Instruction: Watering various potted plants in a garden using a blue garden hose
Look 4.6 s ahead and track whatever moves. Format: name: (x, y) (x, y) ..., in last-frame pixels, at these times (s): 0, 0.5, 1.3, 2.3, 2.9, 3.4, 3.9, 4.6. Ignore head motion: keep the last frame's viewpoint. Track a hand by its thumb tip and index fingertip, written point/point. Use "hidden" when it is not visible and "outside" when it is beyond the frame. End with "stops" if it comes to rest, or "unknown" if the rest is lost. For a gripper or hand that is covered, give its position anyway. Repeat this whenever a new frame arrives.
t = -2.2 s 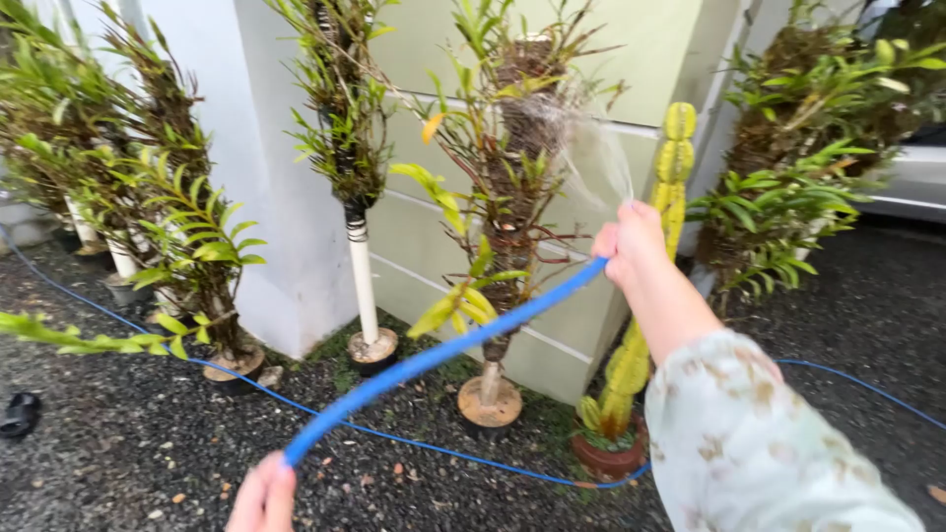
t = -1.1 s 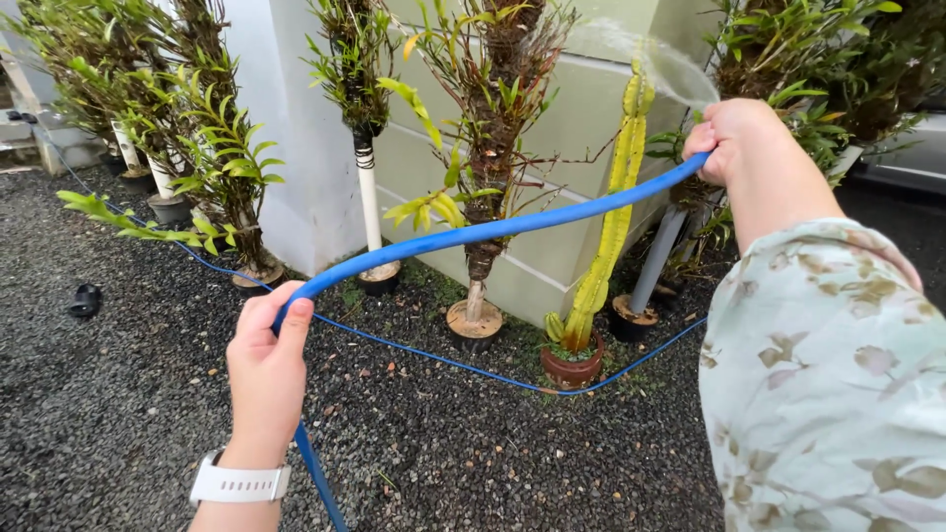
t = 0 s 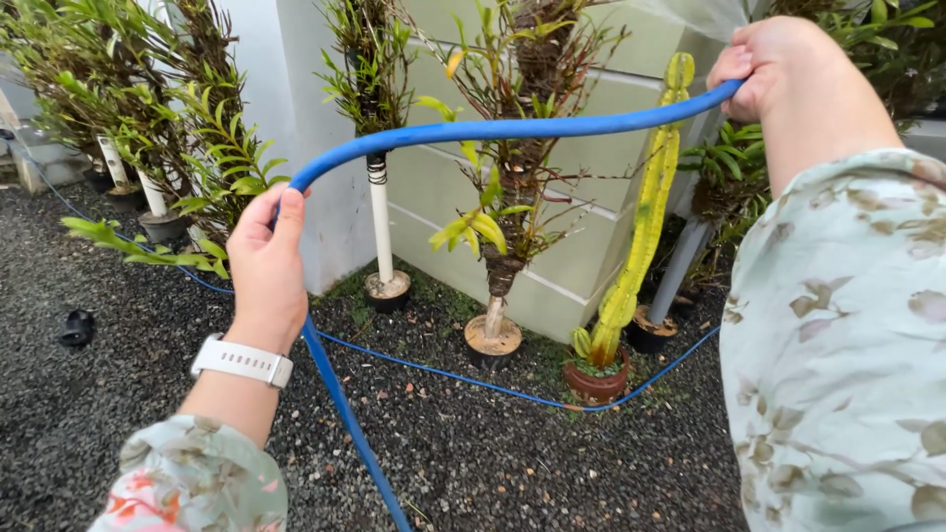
blue garden hose: (503, 129) (453, 157) (400, 108) (229, 116) (234, 163) (248, 212) (278, 203) (185, 45)
left hand: (294, 193)/(302, 185) (271, 224)/(287, 222) (242, 174)/(254, 173) (125, 155)/(124, 151) (136, 176)/(141, 173) (167, 198)/(168, 194) unknown
right hand: (735, 41)/(736, 46) (668, 78)/(650, 69) (587, 26)/(582, 17) (391, 112)/(391, 96) (375, 196)/(371, 190) (375, 255)/(386, 254) (375, 160)/(374, 169) outside

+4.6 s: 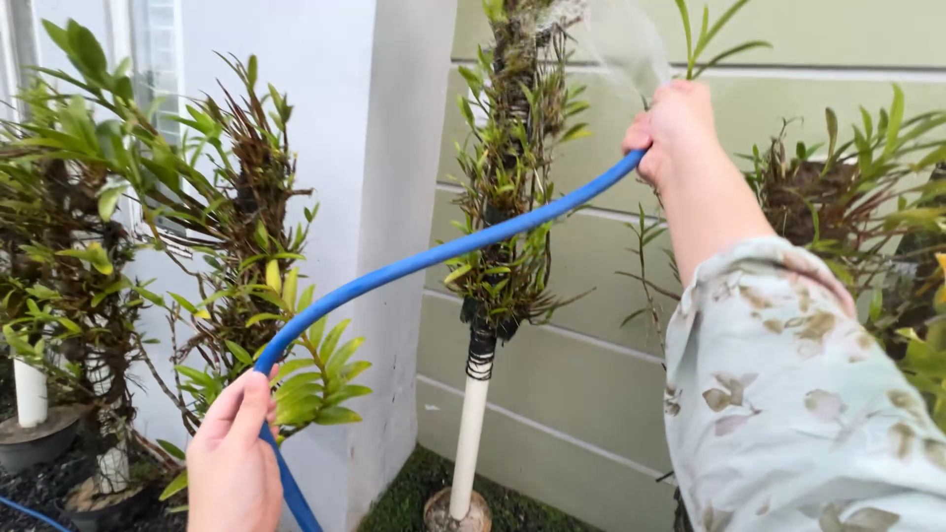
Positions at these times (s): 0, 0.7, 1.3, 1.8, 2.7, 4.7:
blue garden hose: (443, 251) (407, 225) (398, 306) (332, 430) (69, 476) outside
left hand: (255, 377)/(265, 366) (203, 366)/(213, 351) (175, 440)/(195, 422) outside outside outside
right hand: (670, 102)/(647, 95) (676, 63)/(663, 52) (646, 166)/(634, 159) (549, 264)/(552, 269) (337, 251)/(322, 246) (128, 502)/(141, 488)

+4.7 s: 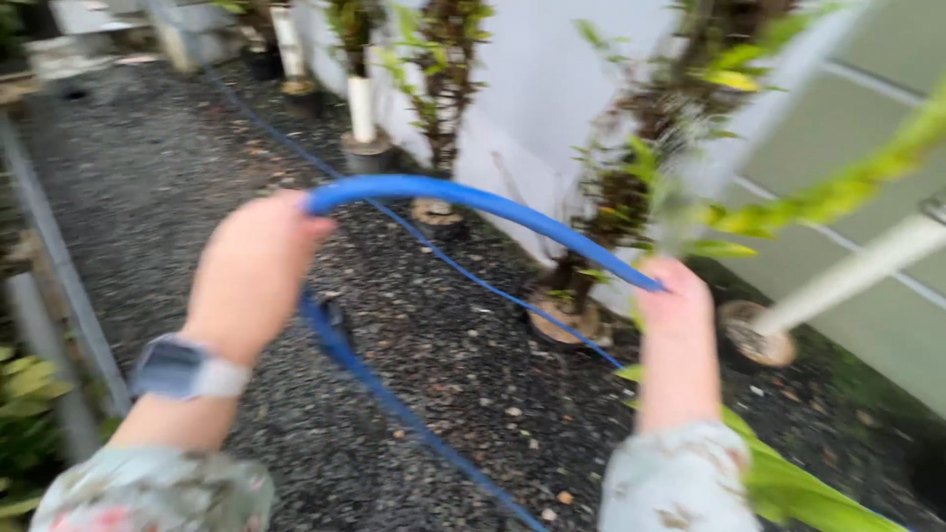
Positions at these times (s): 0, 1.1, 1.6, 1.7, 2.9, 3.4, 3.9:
blue garden hose: (488, 202) (429, 243) (392, 201) (389, 211) (317, 149) (319, 170) (310, 165)
left hand: (313, 230)/(309, 225) (292, 202)/(281, 182) (289, 166)/(294, 153) (290, 180)/(298, 173) (225, 94)/(229, 89) (170, 78)/(185, 79) (148, 78)/(164, 77)
right hand: (645, 274)/(656, 265) (573, 344)/(581, 353) (518, 300)/(520, 294) (507, 313)/(505, 307) (476, 261)/(455, 280) (494, 310)/(478, 320) (498, 273)/(481, 284)

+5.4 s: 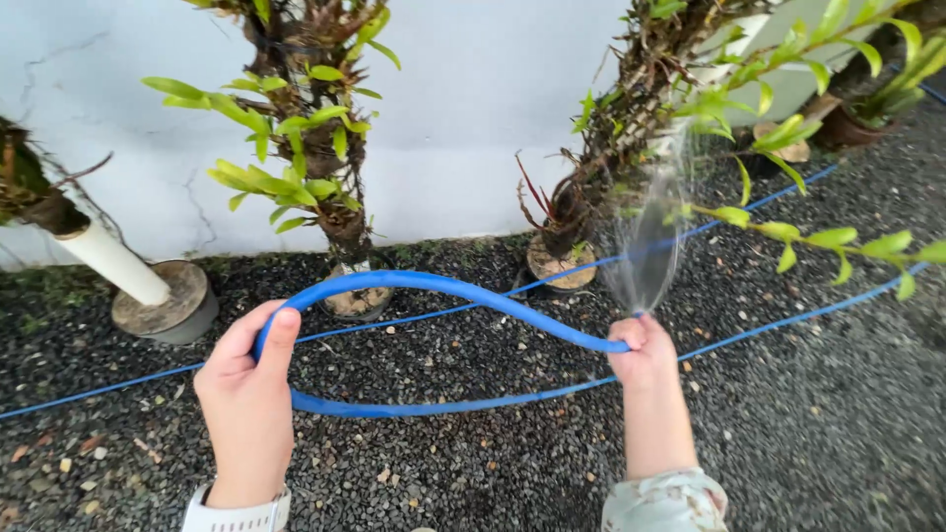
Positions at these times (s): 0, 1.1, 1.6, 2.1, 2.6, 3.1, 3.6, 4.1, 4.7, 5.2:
blue garden hose: (443, 285) (155, 432) outside outside hidden hidden outside outside outside outside
left hand: (290, 317)/(287, 305) outside unknown
right hand: (642, 320)/(642, 324) (483, 366)/(487, 398) (299, 52)/(283, 66) outside unknown

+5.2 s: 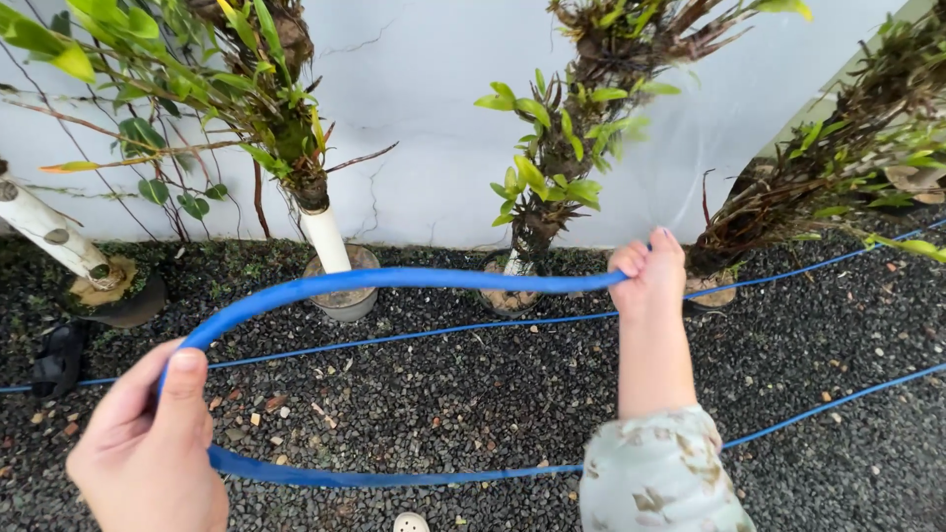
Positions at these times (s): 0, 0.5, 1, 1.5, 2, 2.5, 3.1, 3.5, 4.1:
blue garden hose: (392, 276) (374, 284) (333, 284) (318, 298) (334, 306) (62, 323) outside outside outside
left hand: (190, 352)/(175, 337) (225, 307)/(209, 294) (173, 307)/(161, 302) (174, 335)/(160, 329) (164, 339)/(163, 334) outside outside outside outside
right hand: (666, 234)/(664, 220) (572, 303)/(568, 294) (515, 281)/(535, 287) (511, 290)/(509, 289) (521, 343)/(516, 339) (374, 185)/(369, 195) (258, 70)/(256, 79) (245, 55)/(237, 67) (245, 68)/(240, 76)

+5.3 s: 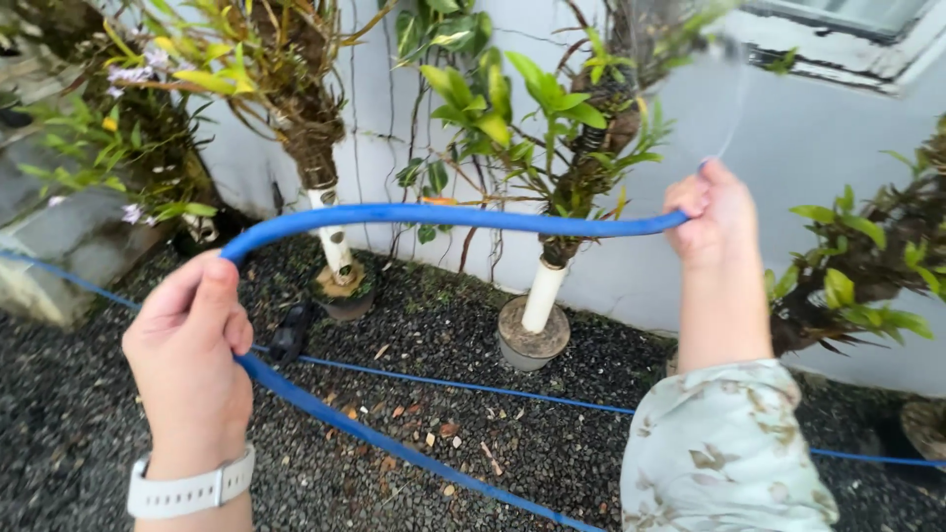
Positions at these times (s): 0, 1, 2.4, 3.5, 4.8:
blue garden hose: (443, 214) (396, 280) (411, 293) (198, 323) outside
left hand: (226, 266)/(229, 252) (225, 338)/(229, 328) (283, 298)/(282, 291) outside/(26, 356) outside
right hand: (704, 164)/(708, 186) (596, 304)/(597, 304) (600, 307)/(599, 317) (404, 228)/(409, 225) (238, 270)/(244, 265)

